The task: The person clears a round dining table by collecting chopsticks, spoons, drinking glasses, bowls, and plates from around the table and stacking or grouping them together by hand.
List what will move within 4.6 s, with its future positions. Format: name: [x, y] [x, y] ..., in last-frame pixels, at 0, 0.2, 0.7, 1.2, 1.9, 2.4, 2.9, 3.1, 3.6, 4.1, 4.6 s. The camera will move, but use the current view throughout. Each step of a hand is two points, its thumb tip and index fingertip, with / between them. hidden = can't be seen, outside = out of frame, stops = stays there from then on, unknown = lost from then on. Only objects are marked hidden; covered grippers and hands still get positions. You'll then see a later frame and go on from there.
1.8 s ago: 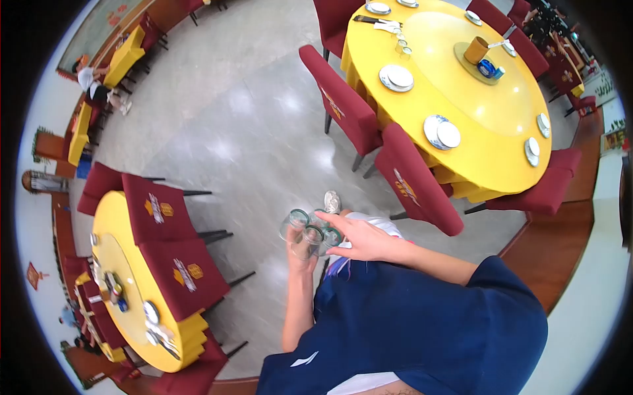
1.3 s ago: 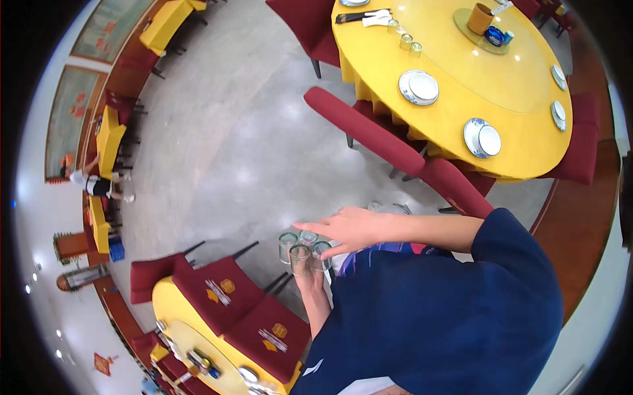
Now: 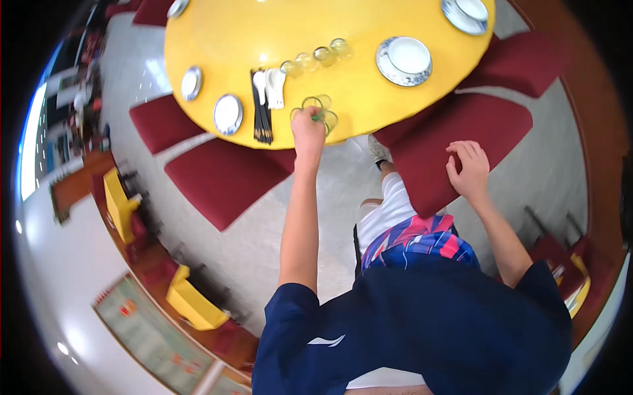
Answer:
bunch of green-rimmed drinking glasses: [315, 115] [316, 87] [323, 75] [313, 78] [309, 81] stops
white bowl with blue rim: [408, 55] [408, 55] [408, 55] [408, 55] [398, 52] [364, 58] [340, 67] [339, 67] [335, 64] [336, 53] [336, 53]
white bowl with blue rim: [226, 114] [226, 114] [226, 114] [226, 114] [226, 114] [226, 114] [226, 114] [226, 114] [226, 114] [227, 111] [240, 79]
left hand: [318, 116]/[317, 110] [316, 91]/[320, 83] [326, 77]/[330, 72] [313, 81]/[318, 75] [305, 85]/[312, 71] [293, 90]/[303, 79] [298, 93]/[304, 79] [299, 93]/[304, 77] [296, 88]/[303, 77] [245, 109]/[238, 109] [251, 80]/[248, 80]
right hand: [455, 158]/[454, 151] [461, 155]/[462, 152] [463, 149]/[464, 147] [430, 99]/[438, 96] [411, 65]/[408, 81] [386, 66]/[385, 78] [366, 69]/[366, 81] [371, 68]/[370, 83] [373, 69]/[371, 83] [390, 59]/[382, 68] [425, 42]/[422, 48]

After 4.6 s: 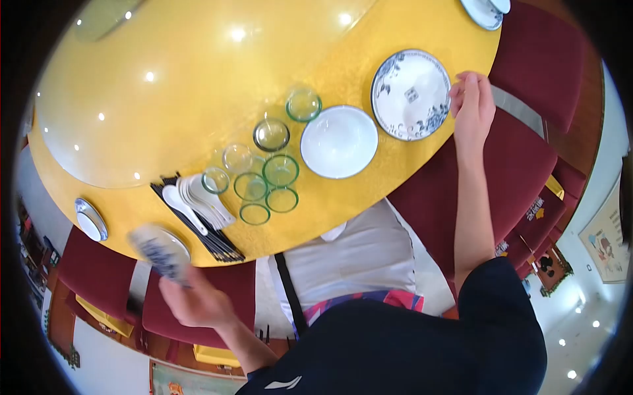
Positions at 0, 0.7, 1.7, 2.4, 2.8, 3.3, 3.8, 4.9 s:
white bowl with blue rim: [160, 253] [354, 133] [340, 141] [341, 137] hidden hidden hidden hidden
white bowl with blue rim: [500, 4] outside [382, 150] [358, 149] [340, 148] [344, 137] [344, 137] hidden
white bowl with blue rim: [88, 225] [88, 225] [88, 225] [88, 225] [87, 223] [94, 277] [364, 164] [358, 161]
left hand: [186, 264]/[181, 264] [361, 178]/[378, 149] [342, 185]/[339, 158] [94, 245]/[105, 242] [95, 231]/[102, 239] [93, 283]/[96, 284] [335, 169]/[325, 182] [268, 352]/[278, 346]
right hand: [471, 77]/[459, 81] [498, 6]/[495, 8] [414, 136]/[413, 128] [396, 140]/[400, 128] [372, 139]/[381, 123] [411, 137]/[411, 131] [391, 150]/[408, 166] [279, 337]/[295, 320]

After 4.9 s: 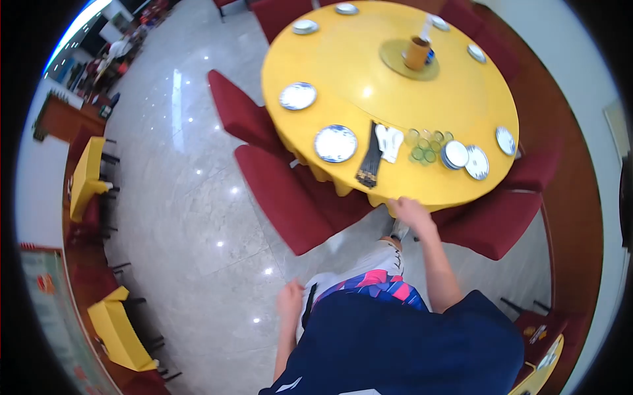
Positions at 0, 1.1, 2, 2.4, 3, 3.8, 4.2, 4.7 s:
white bowl with blue rim: [304, 25] [304, 25] [304, 25] [304, 25] [311, 31] outside outside outside
white bowl with blue rim: [345, 8] [345, 8] [345, 8] [345, 8] [345, 8] [345, 8] [348, 8] [354, 20]
left hand: [295, 280]/[301, 291] [161, 242]/[162, 247] [171, 39]/[174, 36] [176, 33]/[178, 31] outside outside outside outside
right hand: [392, 199]/[401, 207] [165, 127]/[175, 132] [219, 44]/[215, 48] [281, 31]/[279, 32] [305, 34]/[306, 36] outside outside [351, 6]/[349, 9]

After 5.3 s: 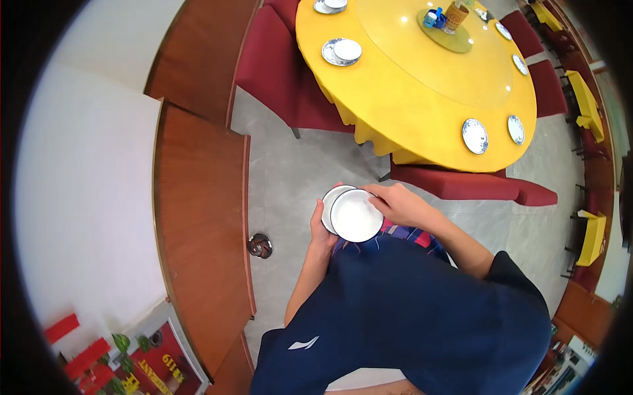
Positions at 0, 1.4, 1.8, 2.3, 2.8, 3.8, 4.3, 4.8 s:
white bowl with blue rim: [357, 215] [227, 84] [242, 51] hidden hidden hidden hidden hidden
white bowl with blue rim: [347, 50] [346, 45] [248, 22] [216, 25] [211, 19] outside outside hidden
white bowl with blue rim: [335, 2] [335, 2] [335, 2] [335, 2] [335, 2] [338, 2] outside outside
left hand: [315, 196]/[340, 185] [211, 56]/[234, 56] [231, 25]/[249, 29] [219, 17]/[234, 20] [212, 13]/[228, 15] outside outside outside
right hand: [372, 200]/[364, 191] [348, 52]/[343, 60] [256, 25]/[252, 34] [223, 24]/[225, 32] [217, 18]/[220, 27] [338, 9]/[332, 13] outside outside

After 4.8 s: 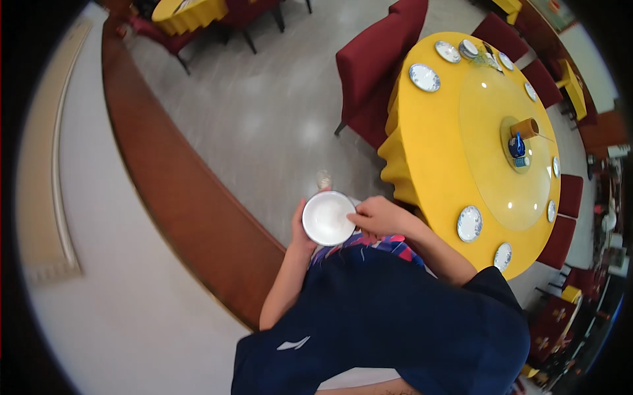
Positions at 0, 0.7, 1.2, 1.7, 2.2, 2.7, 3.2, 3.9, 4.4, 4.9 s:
white bowl with blue rim: [329, 218] [265, 39] outside outside outside [464, 5] [464, 36] [470, 39] [485, 48] [490, 46]
left hand: [304, 199]/[329, 190] [251, 37]/[271, 39] outside outside outside [467, 4]/[472, 11] [471, 36]/[471, 44] [478, 38]/[476, 42] [491, 48]/[490, 53] [496, 46]/[495, 52]
right hand: [352, 216]/[362, 229] [275, 35]/[274, 28] outside outside outside [459, 6]/[460, 12] [460, 34]/[457, 40] [468, 38]/[462, 42] [483, 46]/[478, 49] [479, 37]/[473, 38]

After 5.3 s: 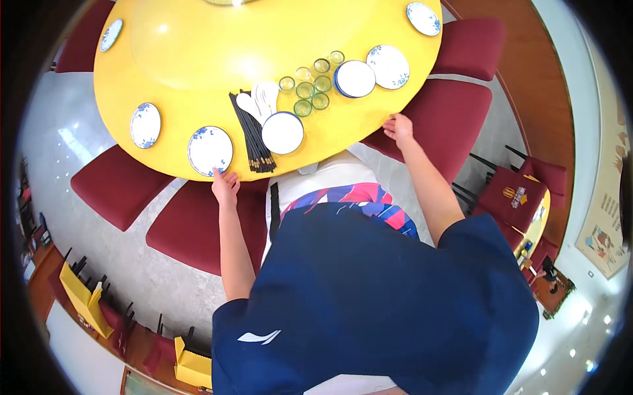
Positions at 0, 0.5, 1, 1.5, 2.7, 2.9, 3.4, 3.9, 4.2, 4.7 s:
white plate with blue floral pattern: [211, 151] [189, 158] [383, 99] [398, 67] [389, 65] [389, 65] [389, 65] [389, 65] [389, 65] hidden
white plate with blue floral pattern: [145, 125] [145, 125] [145, 125] [145, 125] [147, 127] [147, 130] [328, 77] [419, 72] [411, 68] [399, 64]
white plate with blue floral pattern: [423, 19] [423, 19] [423, 19] [423, 19] [423, 19] [423, 19] [424, 20] [429, 31] [425, 32] [420, 55]
left hand: [214, 168]/[226, 170] [192, 179]/[196, 178] [368, 112]/[367, 117] [343, 113]/[350, 118] [154, 138]/[161, 137] [152, 145]/[156, 145] [311, 120]/[315, 123] [400, 94]/[402, 103] [394, 88]/[395, 97] [389, 82]/[393, 95]
right hand: [395, 113]/[389, 115] [407, 93]/[402, 95] [417, 104]/[414, 110] [416, 77]/[411, 84] [436, 137]/[432, 151] [427, 125]/[423, 139] [429, 30]/[423, 37] [431, 33]/[425, 38] [430, 34]/[426, 38] [428, 68]/[424, 78]

